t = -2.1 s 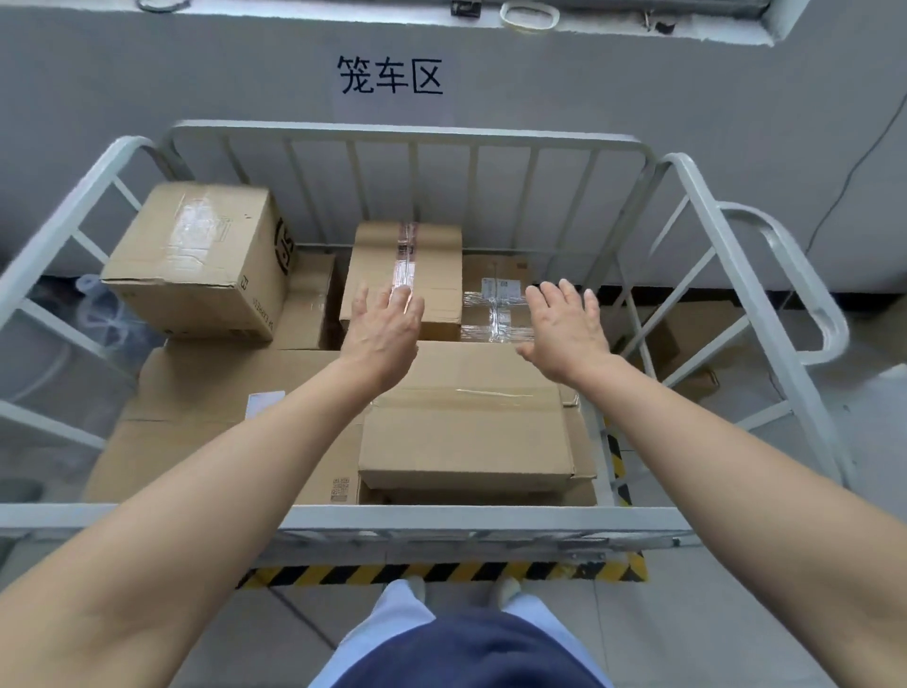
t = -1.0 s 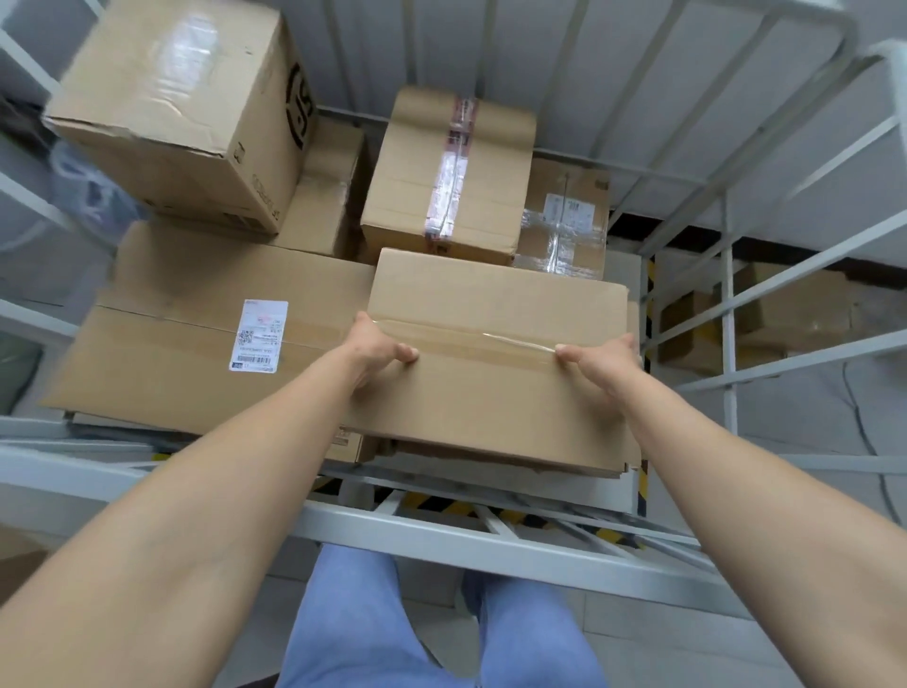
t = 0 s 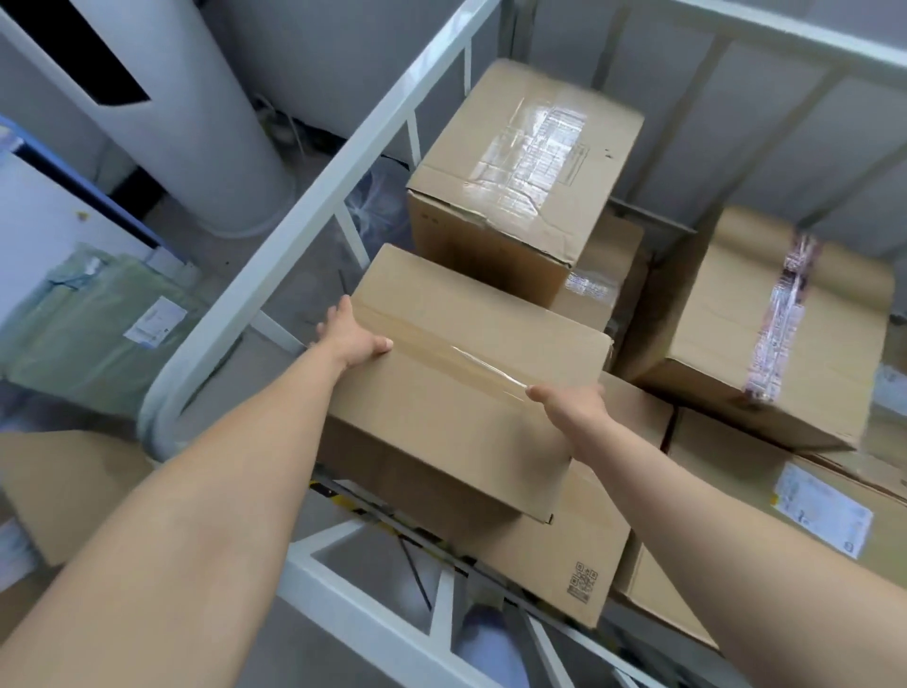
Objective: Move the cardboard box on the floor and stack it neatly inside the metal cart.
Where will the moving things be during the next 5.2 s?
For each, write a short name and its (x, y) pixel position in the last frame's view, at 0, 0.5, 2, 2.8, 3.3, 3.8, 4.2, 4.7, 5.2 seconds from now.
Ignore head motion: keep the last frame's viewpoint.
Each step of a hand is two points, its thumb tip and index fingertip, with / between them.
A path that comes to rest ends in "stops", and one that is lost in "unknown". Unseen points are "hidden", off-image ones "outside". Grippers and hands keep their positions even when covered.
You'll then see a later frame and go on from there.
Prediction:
left hand: (393, 338)/(346, 299) (429, 301)/(403, 252) unknown
right hand: (532, 389)/(578, 393) (563, 360)/(600, 336) unknown

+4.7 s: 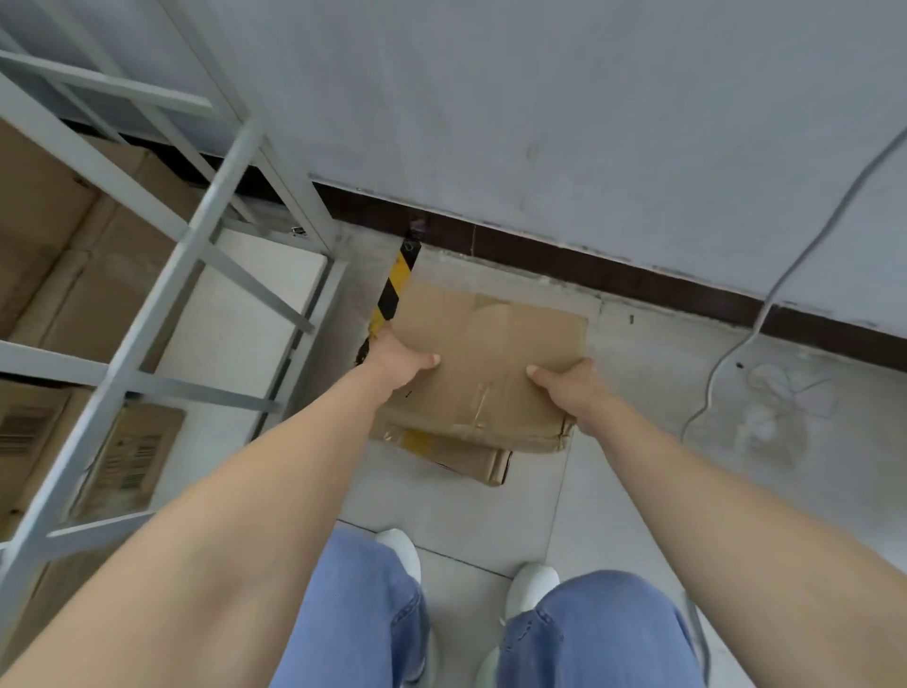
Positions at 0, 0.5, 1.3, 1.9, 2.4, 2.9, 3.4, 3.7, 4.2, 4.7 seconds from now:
small worn brown cardboard box: (485, 369) (591, 222) hidden outside outside (160, 282) (209, 306) (188, 291) (200, 298) (200, 298)
left hand: (441, 356)/(400, 330) (499, 170)/(356, 171) unknown
right hand: (526, 366)/(574, 363) (715, 182)/(813, 202) unknown

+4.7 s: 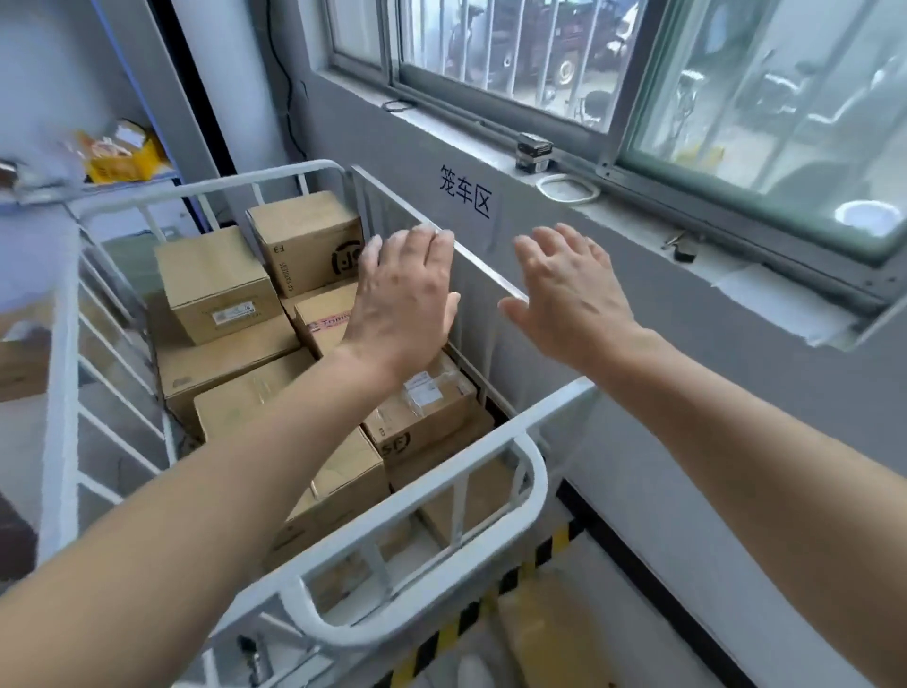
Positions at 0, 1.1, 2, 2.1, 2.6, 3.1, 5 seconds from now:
cardboard box with yellow tape cross: (553, 631) (553, 631) (610, 654) (636, 656) (786, 515) (519, 280) (480, 496)
left hand: (458, 290)/(445, 227) (550, 620)/(552, 593) (618, 623)/(578, 563) (646, 624)/(599, 559) (862, 484)/(740, 399) (498, 249)/(393, 247) (431, 464)/(416, 475)
right hand: (499, 296)/(516, 244) outside (673, 681)/outside (708, 683)/outside outside (617, 237)/(679, 239) (477, 425)/(484, 424)

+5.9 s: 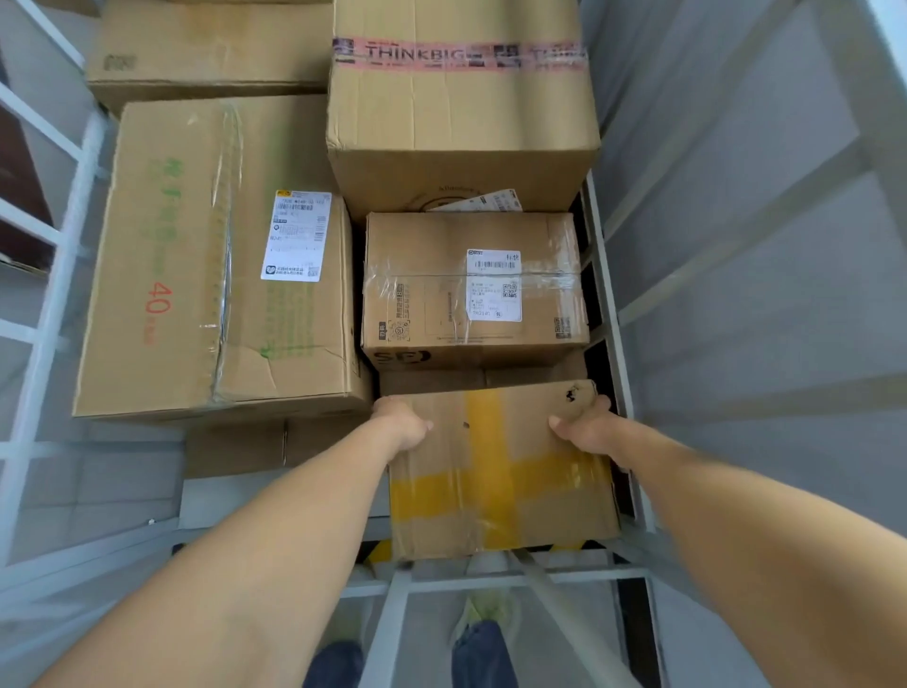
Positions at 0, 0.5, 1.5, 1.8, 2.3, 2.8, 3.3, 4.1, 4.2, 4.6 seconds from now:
cardboard box with yellow tape cross: (496, 471) (496, 482) (509, 281) (486, 240) (481, 243) (477, 221) (477, 235) stops
left hand: (428, 421)/(386, 408) (431, 434)/(408, 436) (366, 200)/(313, 196) (383, 222)/(322, 199) (390, 256)/(325, 223) (380, 226)/(314, 189) outside unknown
right hand: (550, 418)/(599, 398) (551, 434)/(596, 419) (619, 203)/(723, 194) (563, 202)/(656, 169) (565, 245)/(614, 236) (566, 216)/(622, 187) outside unknown

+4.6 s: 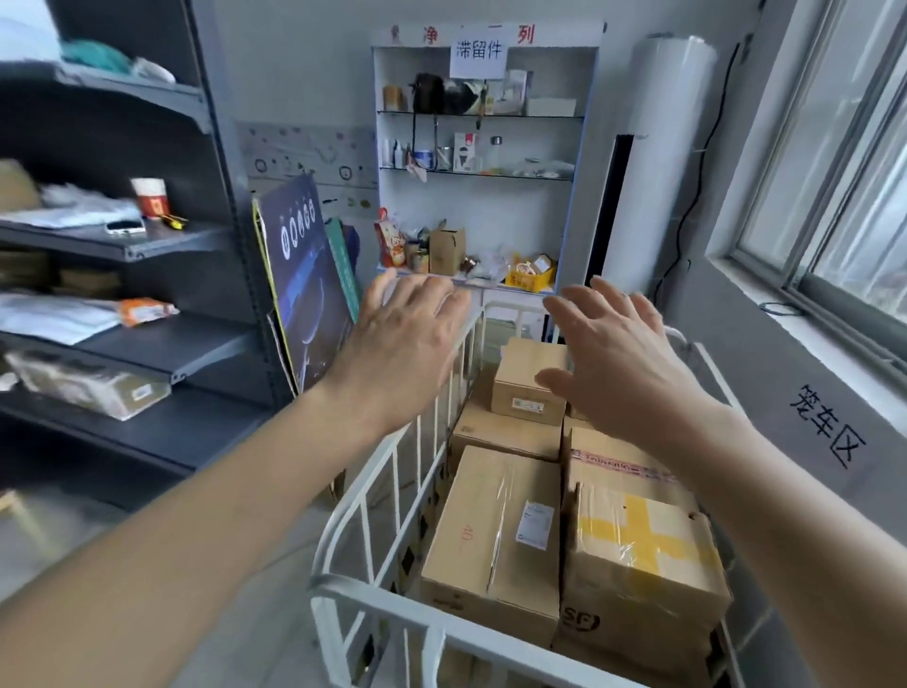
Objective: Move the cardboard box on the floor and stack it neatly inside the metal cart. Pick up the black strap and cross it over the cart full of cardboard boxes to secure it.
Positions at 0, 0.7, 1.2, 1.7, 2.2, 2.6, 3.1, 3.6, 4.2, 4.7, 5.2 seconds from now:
left hand: (444, 346)/(455, 295) (52, 334)/(56, 287) outside outside outside outside outside outside outside outside outside
right hand: (528, 365)/(537, 292) (111, 324)/(116, 262) (3, 323)/outside outside outside outside outside outside outside outside outside

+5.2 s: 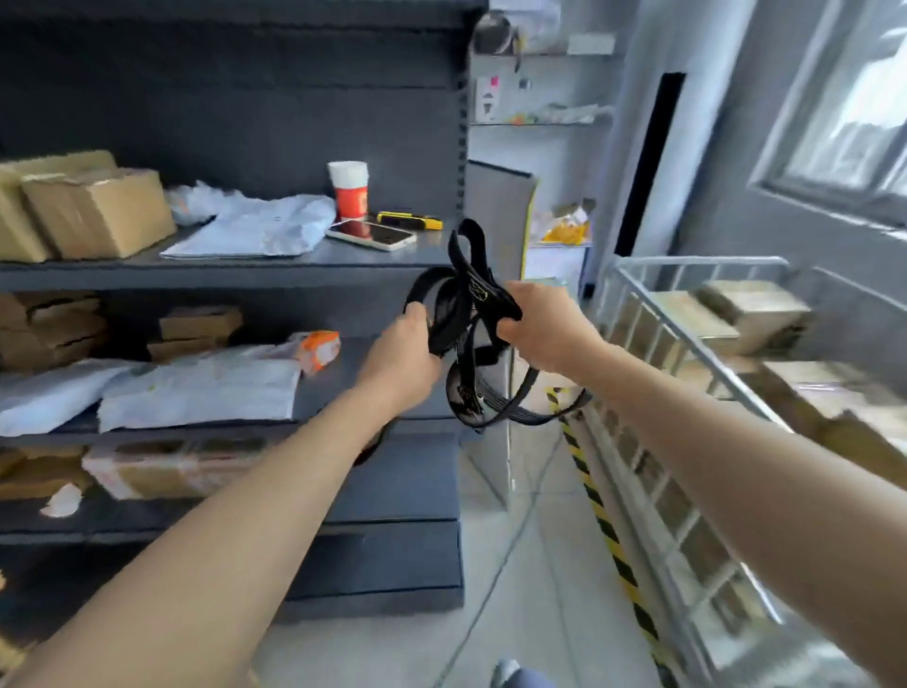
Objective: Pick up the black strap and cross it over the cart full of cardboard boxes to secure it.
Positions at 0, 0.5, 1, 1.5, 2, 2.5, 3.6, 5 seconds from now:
black strap with hooks: (437, 315) (695, 295) (820, 279) (840, 303) (782, 350) (777, 383) (755, 414) (755, 414)
black strap with hooks: (489, 326) (800, 303) outside outside outside outside (859, 253) (763, 254)
left hand: (429, 352)/(424, 334) (697, 312)/(699, 297) (821, 277)/(832, 267) (833, 285)/(844, 281) (800, 319)/(812, 326) (797, 347)/(813, 357) (876, 224)/(876, 239) (796, 228)/(804, 228)
right hand: (509, 321)/(505, 318) (821, 299)/(816, 298) outside outside outside outside (874, 252)/(870, 249) (807, 215)/(801, 218)

